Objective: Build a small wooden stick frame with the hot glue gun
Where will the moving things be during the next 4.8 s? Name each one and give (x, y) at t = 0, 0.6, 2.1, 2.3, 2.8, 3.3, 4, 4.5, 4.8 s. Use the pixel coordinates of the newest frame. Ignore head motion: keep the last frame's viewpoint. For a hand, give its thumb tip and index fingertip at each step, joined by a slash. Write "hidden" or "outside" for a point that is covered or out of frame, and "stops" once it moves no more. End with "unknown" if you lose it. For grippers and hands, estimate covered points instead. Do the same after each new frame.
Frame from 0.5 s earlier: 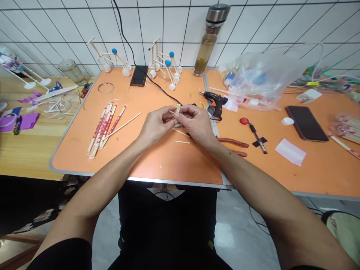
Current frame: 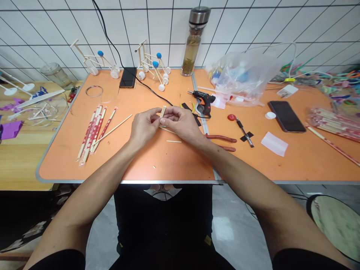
black hot glue gun: (204, 99) (203, 99) (217, 73) (206, 76) (192, 80) (181, 90) stops
flat wooden stick piece: (163, 113) (152, 107) (138, 99) (140, 100) (147, 103) stops
left hand: (162, 121)/(166, 114) (158, 113)/(155, 112) (146, 99)/(144, 103) (149, 99)/(147, 102) (156, 103)/(154, 107) (149, 104)/(153, 106) stops
right hand: (157, 120)/(159, 116) (205, 108)/(212, 102) (202, 90)/(206, 85) (198, 93)/(205, 89) (190, 84)/(190, 94) (176, 100)/(177, 100) (176, 103)/(176, 100) stops

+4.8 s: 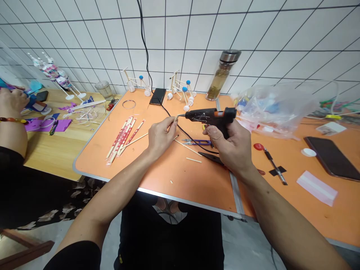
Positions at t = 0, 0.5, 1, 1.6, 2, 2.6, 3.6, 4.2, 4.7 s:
black hot glue gun: (211, 117) (212, 117) (211, 117) (212, 116) (212, 116) (211, 116) (223, 125) (225, 127) (225, 127)
flat wooden stick piece: (174, 121) (175, 121) (175, 121) (175, 120) (175, 120) (176, 120) (176, 120) (182, 126) (192, 121)
left hand: (179, 121)/(180, 123) (178, 120)/(180, 123) (178, 121)/(180, 123) (178, 121)/(180, 123) (178, 120)/(180, 123) (180, 121)/(181, 123) (184, 122)/(182, 124) (191, 128)/(189, 128) (175, 123)/(172, 120)
right hand: (207, 126)/(205, 122) (207, 126)/(205, 119) (208, 125)/(205, 119) (209, 125)/(205, 119) (210, 125)/(206, 119) (207, 123)/(205, 121) (226, 124)/(233, 118) (186, 133)/(189, 130) (191, 130)/(196, 126)

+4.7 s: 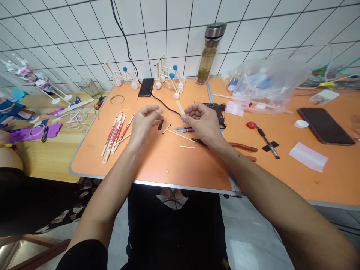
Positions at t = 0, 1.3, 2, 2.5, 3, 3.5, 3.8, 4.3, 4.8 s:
short stick with black tips: (166, 129) (162, 124) (162, 119) (164, 120) (165, 121) stops
flat wooden stick piece: (181, 109) (180, 114) (175, 121) (173, 124) stops
left hand: (164, 113)/(161, 111) (158, 126)/(161, 123) (163, 119)/(165, 119) (166, 119)/(167, 118) (169, 120)/(169, 121) stops
right hand: (180, 118)/(185, 113) (180, 123)/(181, 120) (176, 128)/(179, 128) (172, 129)/(178, 132) (175, 130)/(179, 132) stops

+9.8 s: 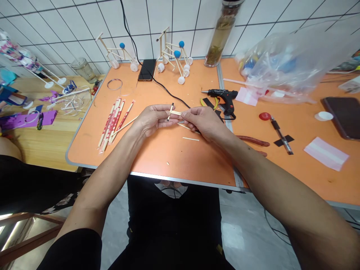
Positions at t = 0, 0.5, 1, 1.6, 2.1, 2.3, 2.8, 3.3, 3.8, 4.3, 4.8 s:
short stick with black tips: (170, 112) (171, 112) (171, 112) (170, 112) (171, 110) (171, 109) (173, 106) (177, 92) (174, 94) (161, 89) (161, 90)
flat wooden stick piece: (177, 113) (177, 113) (177, 113) (177, 113) (176, 113) (176, 112) (177, 111) (182, 98) (177, 99) (167, 100) (167, 101)
left hand: (173, 114)/(175, 109) (173, 114)/(175, 109) (173, 114)/(175, 109) (174, 114)/(175, 109) (172, 112)/(175, 109) (173, 111)/(177, 108) (175, 115)/(178, 105) (186, 109)/(184, 104) (183, 100)/(184, 101) (170, 90)/(171, 97) (169, 94)/(170, 98)
right hand: (179, 114)/(181, 120) (180, 114)/(181, 121) (180, 115)/(182, 121) (180, 114)/(182, 121) (177, 115)/(180, 123) (177, 114)/(180, 123) (176, 113)/(180, 121) (183, 102)/(181, 110) (179, 101)/(177, 113) (182, 98)/(181, 106) (189, 101)/(188, 101)

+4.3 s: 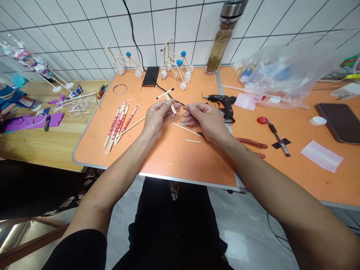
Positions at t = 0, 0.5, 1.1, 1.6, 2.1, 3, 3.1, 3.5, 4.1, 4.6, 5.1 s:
short stick with black tips: (165, 94) (165, 95) (174, 95) (163, 92) (163, 92) (182, 86) (181, 90) (184, 91) (186, 92) (186, 93) (183, 91)
flat wooden stick piece: (171, 104) (170, 105) (177, 106) (167, 102) (167, 102) (184, 102) (183, 104) (185, 106) (186, 102) (185, 102) (182, 101)
left hand: (173, 95)/(174, 101) (173, 98)/(173, 102) (180, 100)/(181, 104) (171, 96)/(170, 100) (169, 96)/(169, 100) (187, 94)/(190, 99) (188, 95)/(190, 100) (191, 98)/(190, 105) (190, 97)/(196, 99) (193, 100)/(195, 102) (190, 96)/(188, 100)
right hand: (185, 102)/(184, 110) (191, 106)/(191, 105) (202, 110)/(197, 105) (194, 109)/(190, 110) (192, 109)/(189, 111) (189, 101)/(179, 109) (187, 102)/(179, 110) (186, 102)/(181, 111) (185, 108)/(184, 113) (183, 109)/(184, 113) (178, 114)/(180, 115)

